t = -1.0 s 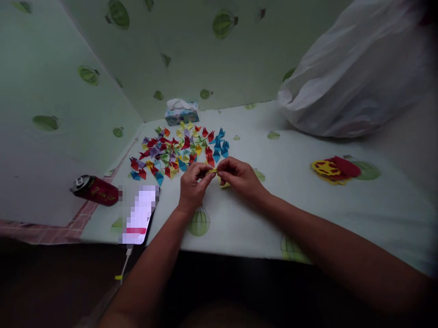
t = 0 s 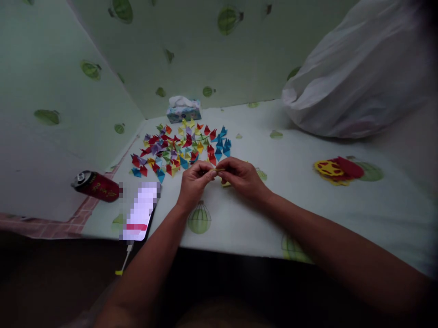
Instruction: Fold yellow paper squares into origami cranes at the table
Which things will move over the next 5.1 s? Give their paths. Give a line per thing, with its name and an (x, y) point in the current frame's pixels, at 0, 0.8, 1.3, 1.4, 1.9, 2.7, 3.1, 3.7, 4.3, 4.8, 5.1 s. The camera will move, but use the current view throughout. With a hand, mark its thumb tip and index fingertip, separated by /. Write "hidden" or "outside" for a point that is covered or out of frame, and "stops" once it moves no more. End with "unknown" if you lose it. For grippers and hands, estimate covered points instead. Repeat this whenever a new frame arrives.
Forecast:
right hand: (218, 173)/(218, 171) (219, 170)/(227, 177) (218, 168)/(226, 174) (216, 171)/(226, 176) (217, 176)/(225, 183) (215, 173)/(221, 175) stops

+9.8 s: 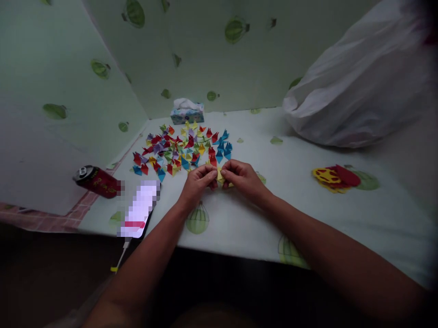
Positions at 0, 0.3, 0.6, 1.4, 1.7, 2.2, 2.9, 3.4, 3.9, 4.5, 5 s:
right hand: (219, 172)/(227, 176) (219, 174)/(224, 177) (220, 175)/(222, 180) (218, 175)/(222, 179) (219, 175)/(224, 180) (216, 177)/(218, 182) (216, 178)/(221, 184) (219, 173)/(223, 181) stops

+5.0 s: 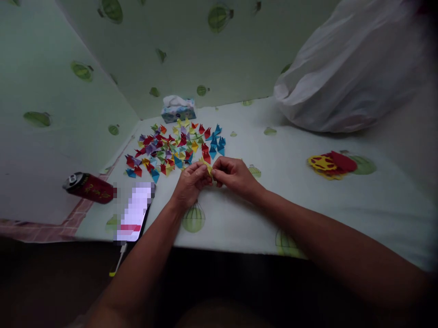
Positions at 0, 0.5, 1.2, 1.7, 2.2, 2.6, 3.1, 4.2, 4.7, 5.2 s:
right hand: (210, 172)/(216, 176) (211, 170)/(216, 174) (210, 174)/(214, 171) (208, 171)/(215, 170) (209, 171)/(216, 172) (208, 171)/(215, 174) (210, 172)/(217, 176) (212, 170)/(218, 175) (212, 171)/(213, 178) (212, 168)/(216, 164)

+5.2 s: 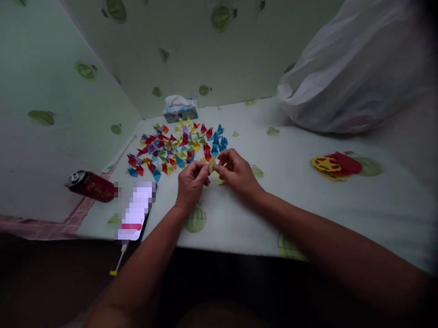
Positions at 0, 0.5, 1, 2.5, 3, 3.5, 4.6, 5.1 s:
right hand: (214, 167)/(218, 164) (212, 169)/(219, 173) (210, 171)/(215, 173) (211, 171)/(217, 177) stops

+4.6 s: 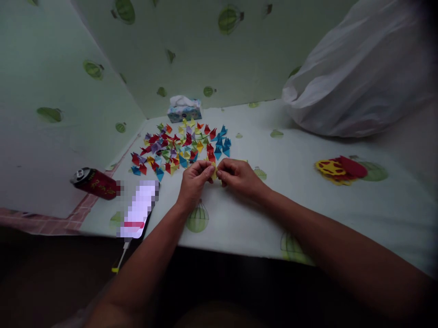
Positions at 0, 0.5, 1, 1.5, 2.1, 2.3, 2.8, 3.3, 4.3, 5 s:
left hand: (215, 167)/(213, 169) (216, 166)/(211, 172) (216, 166)/(213, 168) (214, 166)/(211, 168) (214, 166)/(210, 168) (215, 167)/(210, 170) (215, 166)/(213, 165) (214, 165)/(212, 170) (218, 169)/(212, 177) (221, 171)/(218, 177)
right hand: (216, 173)/(220, 178) (214, 173)/(221, 179) (216, 169)/(224, 175) (210, 172)/(217, 167) (213, 169)/(219, 167) (213, 169)/(220, 170) (214, 168)/(222, 171) (216, 168)/(223, 171) (215, 170)/(224, 176) (220, 165)/(227, 171)

